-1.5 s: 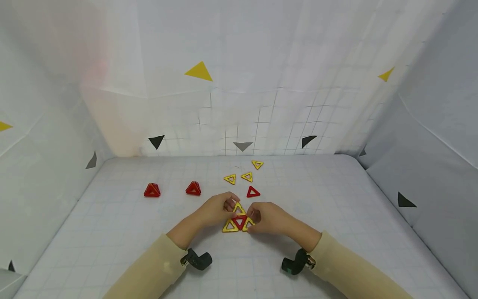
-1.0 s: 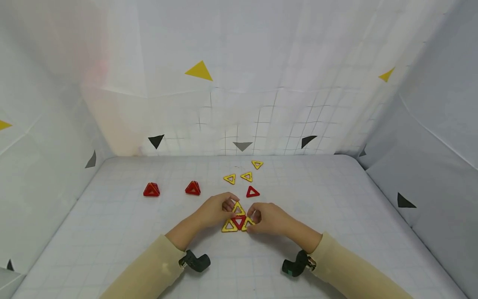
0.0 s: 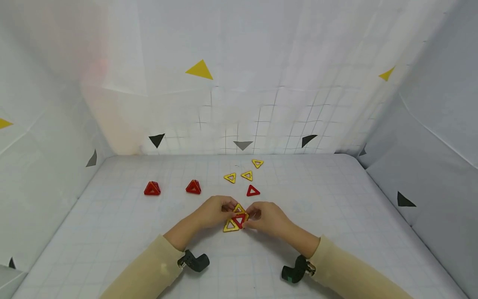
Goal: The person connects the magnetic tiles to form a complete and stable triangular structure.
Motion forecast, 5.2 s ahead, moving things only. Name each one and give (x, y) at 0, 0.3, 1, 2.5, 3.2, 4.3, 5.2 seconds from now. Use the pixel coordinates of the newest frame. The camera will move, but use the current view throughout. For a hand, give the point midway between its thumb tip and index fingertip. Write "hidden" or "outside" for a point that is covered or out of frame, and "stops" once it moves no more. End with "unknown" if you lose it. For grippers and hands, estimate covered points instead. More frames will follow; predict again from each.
left hand: (242, 212) (241, 212) (243, 215) (233, 223) (235, 221) (241, 216) (242, 221)

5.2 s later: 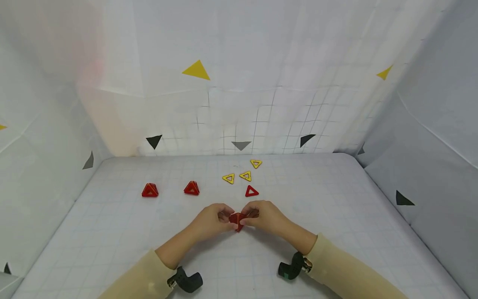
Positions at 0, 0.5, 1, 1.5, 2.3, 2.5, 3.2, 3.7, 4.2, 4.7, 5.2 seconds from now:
red and yellow four-tile magnetic assembly: (238, 221) (237, 220) (237, 219) (237, 216) (236, 208) (234, 204) (233, 193) (234, 190) (235, 188) stops
red triangular magnetic tile: (252, 192) (252, 192) (252, 192) (252, 192) (252, 192) (252, 192) (252, 192) (251, 191) (253, 190) (255, 199) (251, 214)
left hand: (241, 222) (242, 223) (241, 221) (242, 217) (240, 208) (238, 204) (237, 193) (239, 189) (240, 188) (243, 186) (239, 183)
right hand: (246, 220) (247, 220) (247, 219) (246, 218) (247, 210) (249, 205) (255, 195) (253, 189) (254, 192) (256, 202) (252, 217)

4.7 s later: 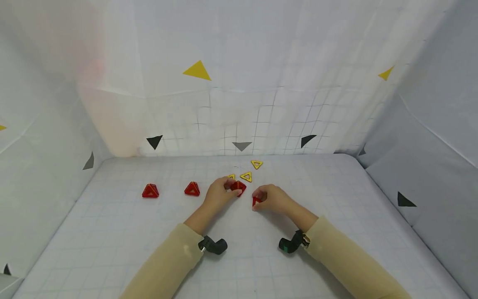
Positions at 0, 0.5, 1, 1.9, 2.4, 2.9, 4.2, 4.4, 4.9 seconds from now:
red triangular magnetic tile: (256, 200) (252, 215) (250, 219) (249, 220) (249, 219) (249, 220) (244, 220) stops
yellow triangular magnetic tile: (231, 178) (231, 178) (231, 178) (227, 175) (223, 179) (224, 196) (230, 217) stops
left hand: (243, 187) (240, 184) (235, 174) (236, 176) (230, 181) (233, 198) (238, 220) stops
right hand: (257, 203) (253, 218) (251, 222) (249, 223) (250, 224) (249, 223) (247, 222) stops

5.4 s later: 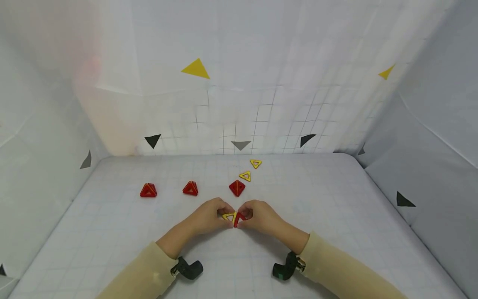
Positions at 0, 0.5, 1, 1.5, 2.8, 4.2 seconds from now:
yellow triangular magnetic tile: (246, 176) (246, 176) (246, 176) (246, 175) (255, 193) (249, 210)
right hand: (243, 221) (245, 214) (257, 185) (252, 176) (260, 197) (253, 213)

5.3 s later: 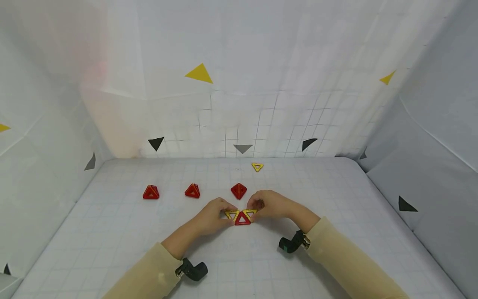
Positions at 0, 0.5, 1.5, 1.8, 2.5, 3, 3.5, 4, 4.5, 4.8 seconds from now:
yellow triangular magnetic tile: (258, 167) (258, 167) (258, 167) (257, 167) (258, 173) (261, 185) (257, 204) (251, 222) (246, 230) (244, 231)
right hand: (255, 213) (263, 185) (263, 167) (262, 168) (264, 175) (266, 188) (262, 207) (255, 226) (251, 234) (250, 235)

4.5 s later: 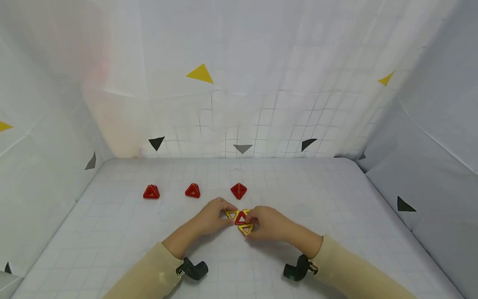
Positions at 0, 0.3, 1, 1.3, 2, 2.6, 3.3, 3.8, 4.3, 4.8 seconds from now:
right hand: (251, 233) (250, 234) (249, 234) (249, 234) (252, 227) (255, 215) (254, 216) (254, 216) (253, 214) (251, 212)

